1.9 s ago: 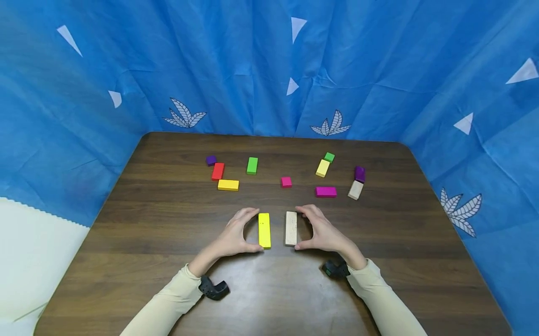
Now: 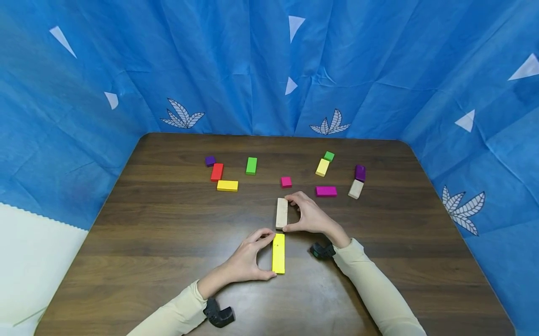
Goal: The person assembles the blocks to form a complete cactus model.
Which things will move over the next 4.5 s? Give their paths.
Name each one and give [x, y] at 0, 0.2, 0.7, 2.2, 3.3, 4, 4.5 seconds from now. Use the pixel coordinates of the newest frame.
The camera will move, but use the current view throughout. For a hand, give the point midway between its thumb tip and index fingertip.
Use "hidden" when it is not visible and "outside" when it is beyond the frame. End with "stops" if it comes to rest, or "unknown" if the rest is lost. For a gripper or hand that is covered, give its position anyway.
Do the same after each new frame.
small pink cube: [286, 182] [286, 182] [286, 182] [286, 182] [285, 182] [283, 189] [281, 196]
left hand: [275, 256] [276, 256] [276, 256] [276, 256] [276, 243] [277, 243] unknown
right hand: [283, 215] [282, 217] [282, 217] [281, 214] [288, 181] [286, 189] [283, 196]

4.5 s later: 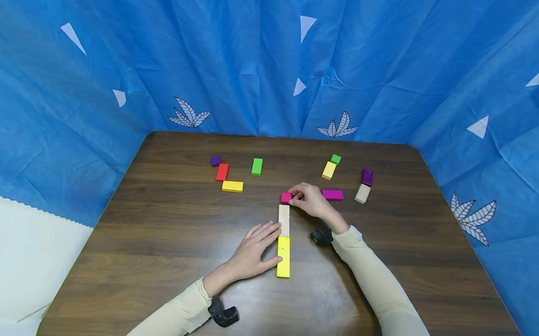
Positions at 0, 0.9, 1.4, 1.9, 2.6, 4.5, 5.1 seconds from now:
magenta rectangular block: [333, 195] [333, 195] [333, 195] [333, 195] [333, 195] [310, 205] [302, 212]
right hand: [289, 199] [287, 201] [295, 198] [337, 193] [340, 197] [317, 208] [309, 214]

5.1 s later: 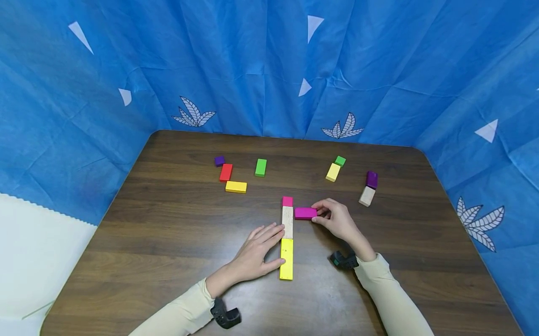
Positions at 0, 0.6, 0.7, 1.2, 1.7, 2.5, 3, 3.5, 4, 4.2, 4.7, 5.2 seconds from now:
short natural wood block: [367, 196] [367, 196] [367, 196] [367, 196] [367, 196] [367, 195] [367, 196] [366, 196] [347, 194] [336, 193] [319, 197] [314, 200]
right hand: [312, 215] [310, 217] [310, 217] [310, 217] [324, 208] [374, 197] [371, 198] [372, 198] [353, 196] [342, 196] [324, 200] [318, 202]

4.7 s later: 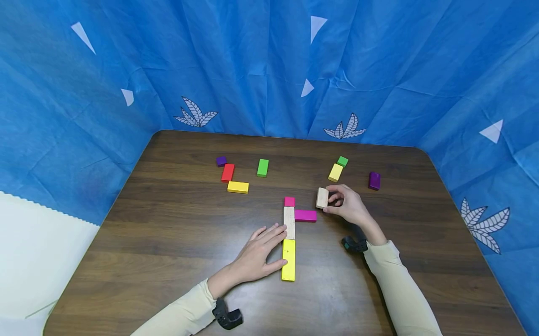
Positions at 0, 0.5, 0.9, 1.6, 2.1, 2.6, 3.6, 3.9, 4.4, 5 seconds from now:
dark purple rectangular block: [375, 180] [375, 180] [375, 180] [375, 180] [375, 180] [375, 180] [373, 181] [370, 179] [341, 174] [321, 181]
right hand: [326, 201] [320, 203] [318, 204] [317, 203] [347, 189] [382, 178] [379, 182] [375, 179] [346, 176] [324, 183]

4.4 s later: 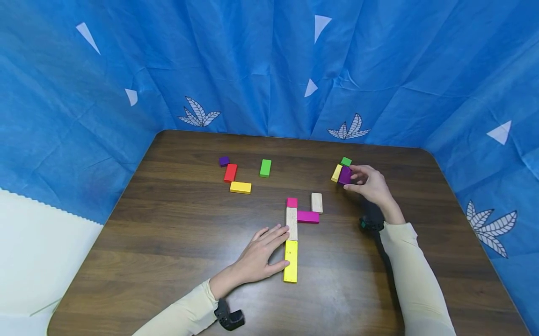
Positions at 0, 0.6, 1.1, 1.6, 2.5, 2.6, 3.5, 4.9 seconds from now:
dark purple rectangular block: [344, 175] [324, 182] [321, 184] [318, 185] stops
right hand: [350, 177] [327, 184] [324, 185] [323, 186] [321, 185] [321, 185] [317, 201] [316, 202]

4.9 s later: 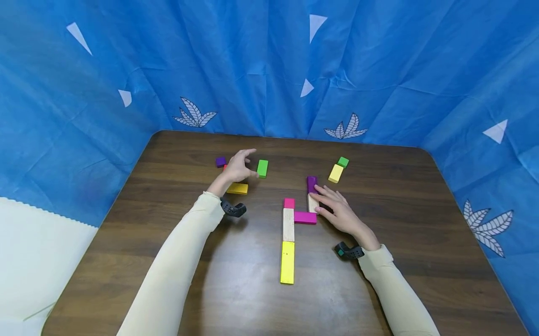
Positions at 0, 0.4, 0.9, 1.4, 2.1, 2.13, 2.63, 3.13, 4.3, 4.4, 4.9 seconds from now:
green rectangular block: [262, 168] [262, 168] [263, 168] [269, 168] [282, 184] [283, 185] [285, 187] [288, 188] stops
left hand: [255, 162] [258, 166] [259, 168] [264, 168] [280, 183] [280, 184] [282, 187] stops

